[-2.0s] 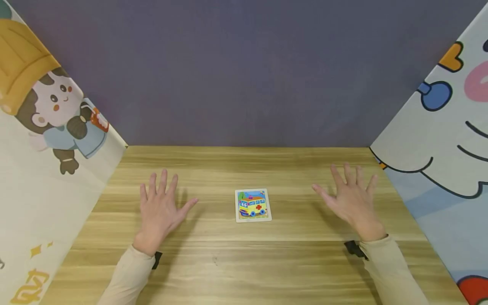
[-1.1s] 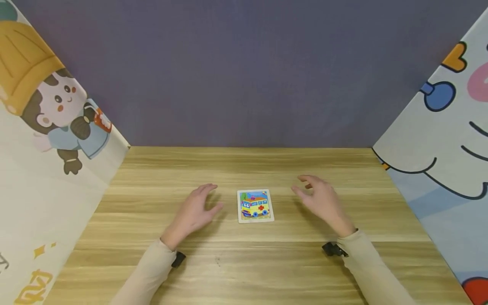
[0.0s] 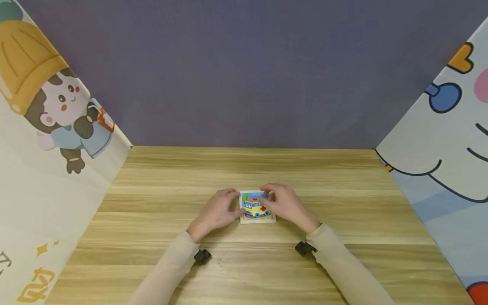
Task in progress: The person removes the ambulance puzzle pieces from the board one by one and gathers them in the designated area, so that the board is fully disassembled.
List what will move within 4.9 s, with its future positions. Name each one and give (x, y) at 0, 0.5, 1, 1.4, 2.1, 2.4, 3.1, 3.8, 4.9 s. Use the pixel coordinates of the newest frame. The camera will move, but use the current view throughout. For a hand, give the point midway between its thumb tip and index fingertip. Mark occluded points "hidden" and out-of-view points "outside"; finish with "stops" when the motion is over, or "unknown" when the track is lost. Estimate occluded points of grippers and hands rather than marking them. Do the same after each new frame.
green tree puzzle piece: (246, 198) (246, 198) (246, 198) (247, 198) (247, 197) (247, 197) (250, 194) (246, 196) (259, 196)
left hand: (244, 203) (248, 205) (248, 205) (248, 206) (248, 207) (249, 207) (250, 212) (251, 217) (252, 216)
right hand: (261, 197) (250, 198) (248, 202) (248, 204) (249, 205) (249, 205) (249, 197) (249, 196) (260, 193)

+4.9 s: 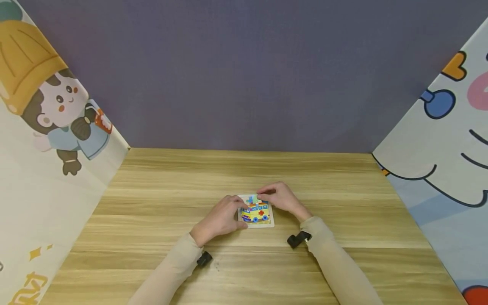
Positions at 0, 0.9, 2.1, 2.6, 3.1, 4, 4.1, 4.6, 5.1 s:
green tree puzzle piece: (257, 199) (280, 198) (310, 191) stops
right hand: (258, 196) (284, 193) (316, 187) (317, 187) (318, 185) (307, 183) (304, 184) (287, 187) (272, 191)

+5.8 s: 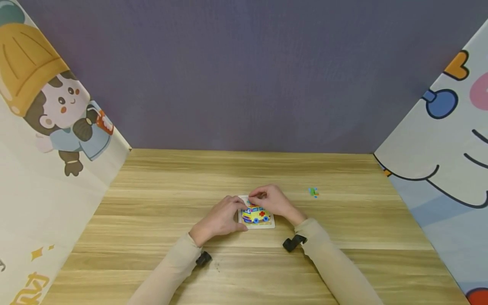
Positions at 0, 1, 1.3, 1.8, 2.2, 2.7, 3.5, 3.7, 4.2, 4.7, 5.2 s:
blue puzzle piece with red siren: (254, 201) (254, 199) (255, 200) (256, 200) (255, 200) (260, 199) (273, 201) (279, 199) (288, 196) (299, 193) (311, 191)
right hand: (251, 200) (248, 204) (249, 203) (251, 203) (254, 202) (259, 202) (274, 204) (279, 202) (289, 199) (300, 195) (313, 193)

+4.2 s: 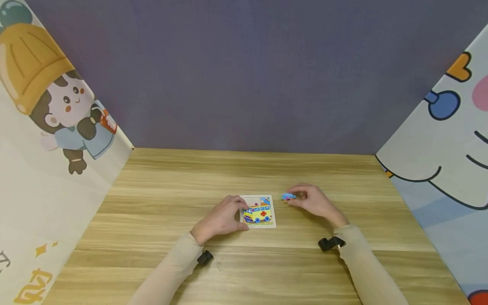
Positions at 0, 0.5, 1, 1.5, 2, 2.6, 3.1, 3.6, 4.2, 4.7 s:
blue puzzle piece with red siren: (289, 197) (300, 193) (312, 192) (323, 190) (329, 191) stops
right hand: (290, 199) (302, 195) (314, 194) (324, 191) (330, 192) (329, 193) (331, 193) (327, 193) (311, 195) (297, 195)

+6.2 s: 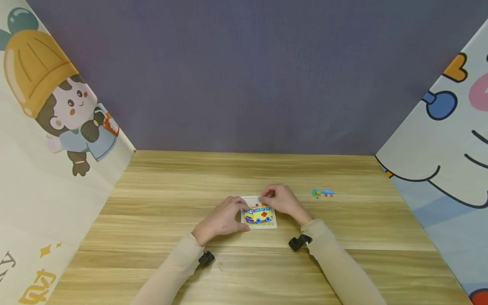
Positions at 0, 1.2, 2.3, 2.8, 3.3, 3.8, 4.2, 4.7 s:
blue and orange corner puzzle piece: (265, 202) (267, 202) (269, 200) (276, 198) (284, 198) (297, 196) (310, 194) (319, 194)
right hand: (263, 200) (263, 205) (268, 203) (275, 202) (283, 201) (296, 199) (310, 197) (320, 196)

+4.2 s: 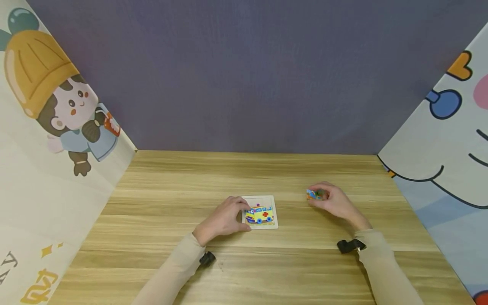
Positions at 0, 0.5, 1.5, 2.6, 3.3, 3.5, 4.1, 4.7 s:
blue and orange corner puzzle piece: (311, 194) (321, 195) (341, 192) stops
right hand: (311, 197) (322, 196) (341, 193) (343, 194) (335, 191) (328, 192) (310, 195) (299, 199)

